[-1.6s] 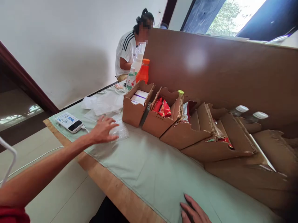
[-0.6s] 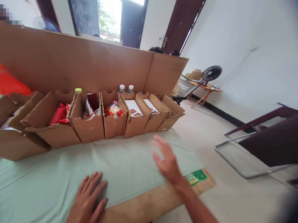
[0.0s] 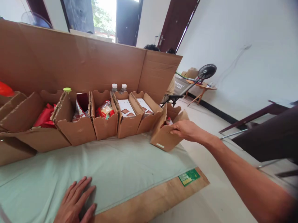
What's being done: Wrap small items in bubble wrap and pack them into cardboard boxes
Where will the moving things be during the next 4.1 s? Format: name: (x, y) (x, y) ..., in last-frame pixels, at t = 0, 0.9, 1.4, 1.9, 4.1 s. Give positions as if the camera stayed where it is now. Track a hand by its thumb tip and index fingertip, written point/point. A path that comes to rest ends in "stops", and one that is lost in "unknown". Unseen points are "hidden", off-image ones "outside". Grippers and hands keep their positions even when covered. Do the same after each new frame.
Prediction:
cardboard box with red snack packets: (169, 129) (156, 132) (156, 126) stops
left hand: (93, 203)/(95, 187) (149, 162)/(138, 140) (127, 219)/(131, 193) outside/(12, 214) outside
right hand: (172, 131)/(174, 134) (177, 135)/(170, 135) (162, 156)/(164, 152) unknown

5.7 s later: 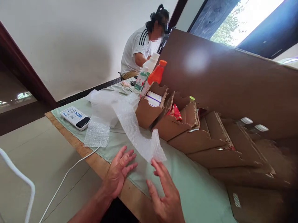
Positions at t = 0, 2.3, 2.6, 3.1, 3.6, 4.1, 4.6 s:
square bubble wrap pouch: hidden (139, 73) (206, 186) outside (197, 216) (190, 213) (197, 217)
long bubble wrap strip: (137, 133) (117, 123) stops
left hand: (127, 154)/(127, 146) (139, 62)/(138, 57) (212, 206)/outside (180, 196)/(182, 182) (173, 191)/(174, 180) (178, 208)/(184, 196) outside
right hand: (151, 180)/(153, 161) (161, 203)/(155, 197) outside/(212, 217) outside (234, 220)/(233, 201) outside/(205, 207) outside

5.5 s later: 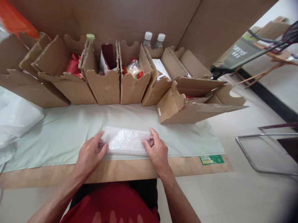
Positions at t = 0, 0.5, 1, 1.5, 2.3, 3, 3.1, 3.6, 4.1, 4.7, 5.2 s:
cardboard box with red snack packets: (198, 101) (198, 101) (198, 101) (198, 101) (198, 101) (198, 101) (198, 101) (198, 101) (198, 101) (201, 106) (198, 109)
square bubble wrap pouch: (127, 141) (127, 142) (132, 147) (129, 149) (131, 146) (132, 147) (132, 150) (130, 150) (155, 163) (227, 102) (201, 102)
left hand: (105, 142)/(104, 133) (103, 142)/(102, 142) (119, 131)/(122, 120) (121, 175)/(132, 169) (119, 154)/(121, 145) (122, 167)/(126, 152) (122, 160)/(126, 148) (123, 150)/(121, 137) (158, 161)/(162, 139) (194, 121)/(198, 124) (190, 123)/(197, 123)
right hand: (145, 140)/(148, 129) (145, 137)/(146, 138) (145, 165)/(146, 148) (145, 169)/(139, 164) (138, 157)/(138, 146) (139, 162)/(128, 155) (140, 159)/(130, 152) (134, 151)/(136, 147) (167, 169)/(165, 164) (257, 101)/(249, 95) (217, 100)/(209, 97)

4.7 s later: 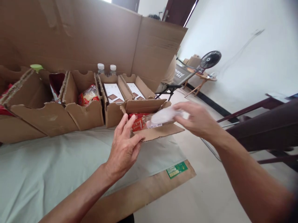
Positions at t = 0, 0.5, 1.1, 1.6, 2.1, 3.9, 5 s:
cardboard box with red snack packets: (150, 121) (149, 123) (148, 124) (149, 120) (150, 119) (156, 165) (159, 100)
square bubble wrap pouch: (164, 116) (148, 119) (141, 125) (136, 126) (157, 101) stops
left hand: (139, 139)/(143, 141) (138, 140)/(142, 140) (137, 140)/(142, 140) (136, 140)/(142, 133) unknown
right hand: (176, 115)/(171, 111) (154, 116)/(150, 114) (140, 127)/(135, 122) (140, 124)/(138, 122) (162, 126)/(165, 119) (179, 191)/(180, 163) (158, 116)/(158, 108)

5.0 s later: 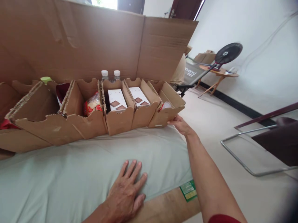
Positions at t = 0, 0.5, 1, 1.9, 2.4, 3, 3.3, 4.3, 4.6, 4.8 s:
long bubble wrap strip: hidden hidden outside outside (84, 191) (92, 194) (86, 208) (80, 190) (76, 192) (74, 196)
left hand: (143, 196)/(148, 175) (145, 197)/(147, 174) outside outside outside/(29, 191) (69, 190)/(75, 186) (14, 203)/(26, 200) (54, 202)/(64, 182) (50, 204)/(59, 184) (18, 209)/(18, 194)
right hand: (167, 122)/(167, 113) (161, 122)/(161, 118) (109, 194)/(106, 180) outside outside/(109, 198) (116, 178)/(118, 177) (134, 192)/(147, 173) (69, 201)/(71, 180) (140, 182)/(141, 169) (128, 171)/(130, 159)

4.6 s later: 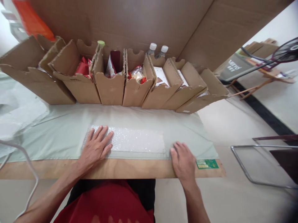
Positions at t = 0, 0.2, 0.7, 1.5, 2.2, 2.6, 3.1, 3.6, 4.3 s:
long bubble wrap strip: (127, 140) (128, 141) (132, 150) (131, 149) (130, 137) (126, 138) (127, 141) (127, 141) (126, 154)
left hand: (108, 142)/(111, 132) (93, 137)/(91, 129) (93, 130)/(94, 129) (113, 186)/(128, 173) (121, 152)/(123, 140) (120, 157)/(122, 152) (119, 162)/(122, 154) (120, 156)/(123, 147) (120, 158)/(117, 142)
right hand: (171, 148)/(171, 141) (163, 139)/(163, 131) (159, 160)/(163, 147) (141, 188)/(134, 174) (140, 163)/(132, 158) (139, 157)/(136, 151) (135, 158)/(130, 155) (134, 156)/(130, 149) (133, 157)/(130, 150)

